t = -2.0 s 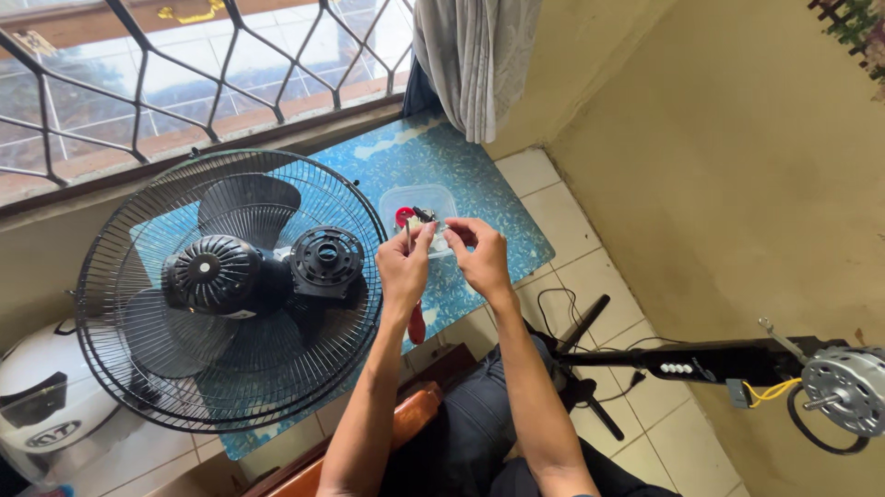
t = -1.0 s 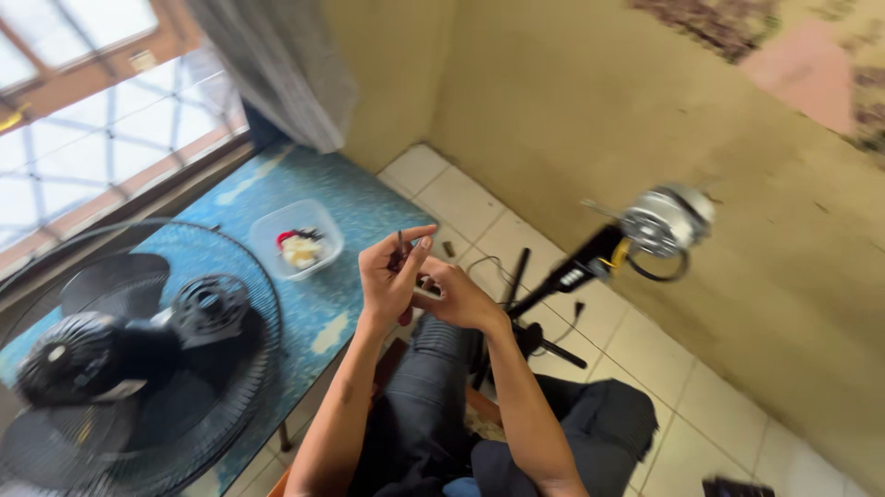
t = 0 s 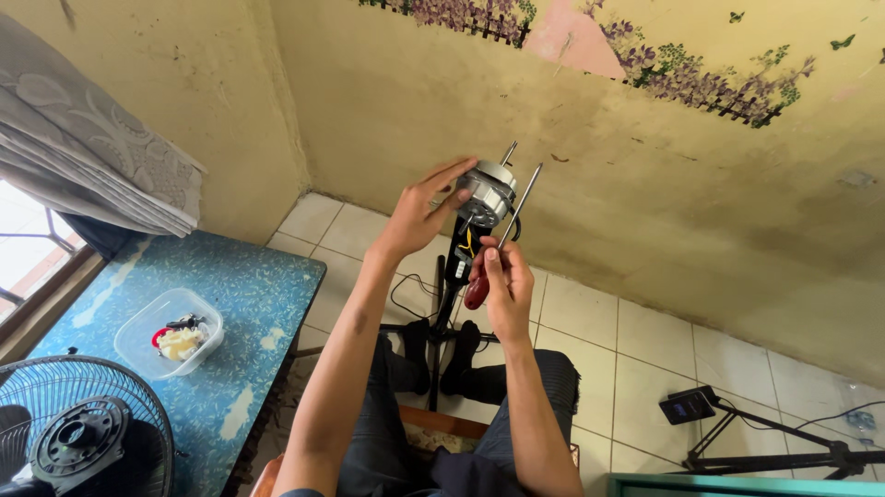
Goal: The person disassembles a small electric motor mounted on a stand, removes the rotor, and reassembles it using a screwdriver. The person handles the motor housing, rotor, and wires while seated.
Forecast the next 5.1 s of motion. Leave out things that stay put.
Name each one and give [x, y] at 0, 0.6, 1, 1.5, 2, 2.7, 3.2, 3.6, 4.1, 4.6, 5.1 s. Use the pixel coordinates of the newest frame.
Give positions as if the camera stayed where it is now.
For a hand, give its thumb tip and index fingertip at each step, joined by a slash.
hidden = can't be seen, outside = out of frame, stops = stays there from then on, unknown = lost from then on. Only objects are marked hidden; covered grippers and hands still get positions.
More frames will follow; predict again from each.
red-handled screwdriver: [499, 246] [529, 255] [509, 285] [524, 288] [526, 287] [528, 285] [529, 285] [529, 285] [526, 285] [525, 291] [527, 283]
silver electric fan motor: [485, 193] [507, 186] [493, 191] stops
left hand: [469, 192]/[477, 158] [513, 202]/[492, 187] [462, 213]/[460, 194] [464, 219]/[462, 197] [471, 225]/[469, 210] [472, 223]/[469, 211] [472, 222]/[467, 211] [471, 221]/[467, 211] [470, 221]/[466, 210] [471, 221]/[466, 212] [471, 224]/[466, 217]
right hand: [490, 251]/[480, 242] [529, 256]/[515, 242] [499, 282]/[492, 282] [515, 281]/[510, 281] [519, 287]/[514, 286] [521, 285]/[516, 283] [522, 285]/[516, 285] [520, 285]/[516, 285] [520, 284]/[513, 281] [518, 280]/[504, 289] [523, 284]/[520, 270]

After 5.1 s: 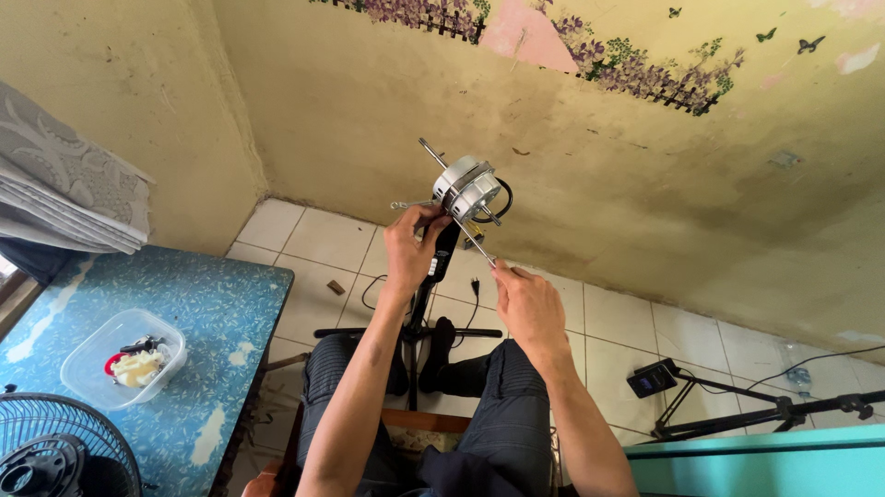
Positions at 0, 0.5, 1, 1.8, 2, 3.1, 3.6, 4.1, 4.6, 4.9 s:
red-handled screwdriver: [502, 275] [505, 275] [523, 261] [532, 252] [530, 258] [538, 246] [537, 239] [533, 248] stops
right hand: [498, 276]/[494, 263] [500, 265]/[496, 266] [507, 253]/[513, 251] [505, 242]/[503, 236] [502, 243]/[502, 239] [495, 229]/[493, 229] [487, 226]/[492, 218] stops

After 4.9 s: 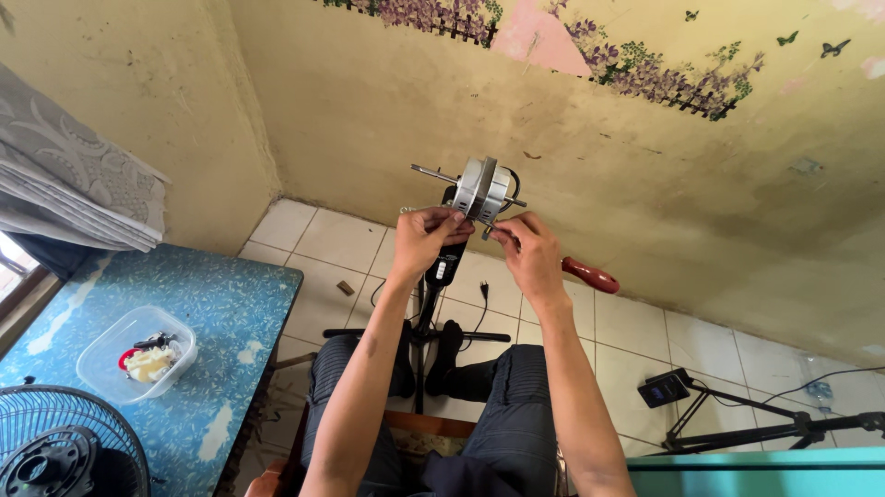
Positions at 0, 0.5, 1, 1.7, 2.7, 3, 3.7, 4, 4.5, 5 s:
red-handled screwdriver: [543, 254] [549, 246] [545, 247] [546, 243] [500, 276] [488, 275] stops
right hand: [493, 233]/[498, 226] [500, 228]/[500, 225] [496, 230]/[493, 225] [492, 226]/[494, 221] [490, 224]/[488, 227] [480, 222]/[478, 228] stops

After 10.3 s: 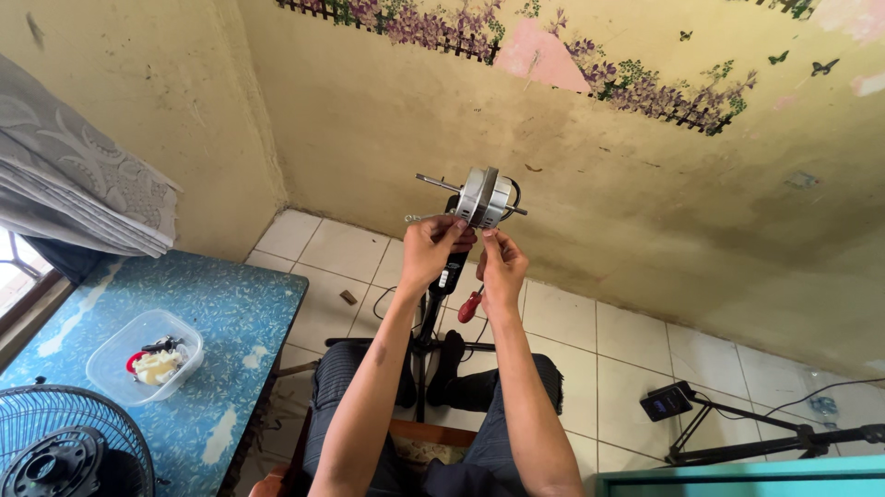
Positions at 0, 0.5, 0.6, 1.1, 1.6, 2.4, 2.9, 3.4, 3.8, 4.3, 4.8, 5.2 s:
red-handled screwdriver: [487, 283] [485, 304] stops
left hand: [460, 221]/[466, 222] [459, 248]/[465, 246] [461, 251]/[466, 249] [459, 255]/[466, 249] [462, 257]/[467, 247] [464, 259]/[466, 246] [467, 268]/[467, 245] [466, 266]/[465, 247] [467, 267]/[466, 248] [462, 257]/[469, 251] [468, 263]/[470, 252] [468, 266]/[471, 253]
right hand: [487, 232]/[482, 235] [485, 257]/[481, 257] [484, 259]/[479, 258] stops

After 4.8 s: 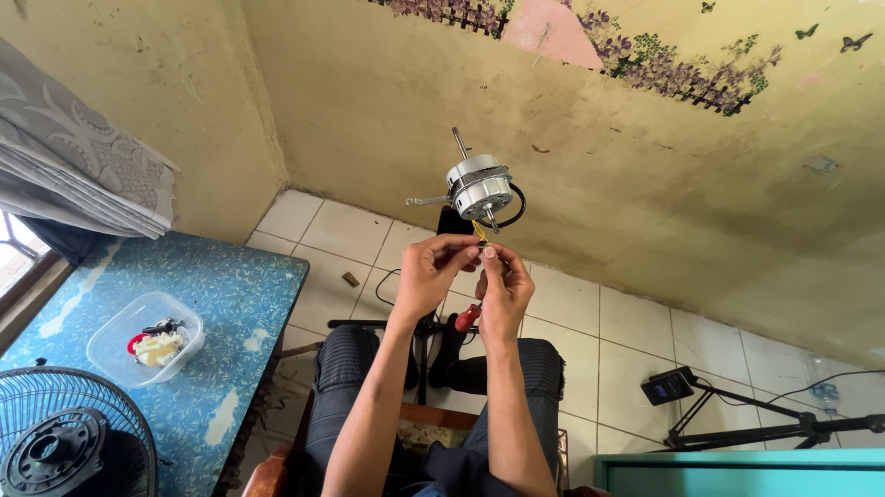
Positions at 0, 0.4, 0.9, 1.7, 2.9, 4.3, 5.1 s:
red-handled screwdriver: [485, 295] [485, 296] [485, 296] [486, 297] [436, 299] hidden hidden
small metal screw: [481, 246] [480, 247] [480, 247] [480, 250] [412, 254] [144, 321] [138, 332]
left hand: [474, 249]/[476, 238] [475, 252]/[477, 238] [472, 250]/[474, 235] [469, 253]/[474, 240] [401, 258]/[405, 246] [136, 330]/[129, 321] [132, 344]/[122, 334]
right hand: [490, 251]/[485, 249] [489, 251]/[484, 249] [490, 252]/[484, 249] [492, 252]/[485, 251] [422, 258]/[418, 257] [158, 323]/[156, 314] [151, 332]/[151, 327]

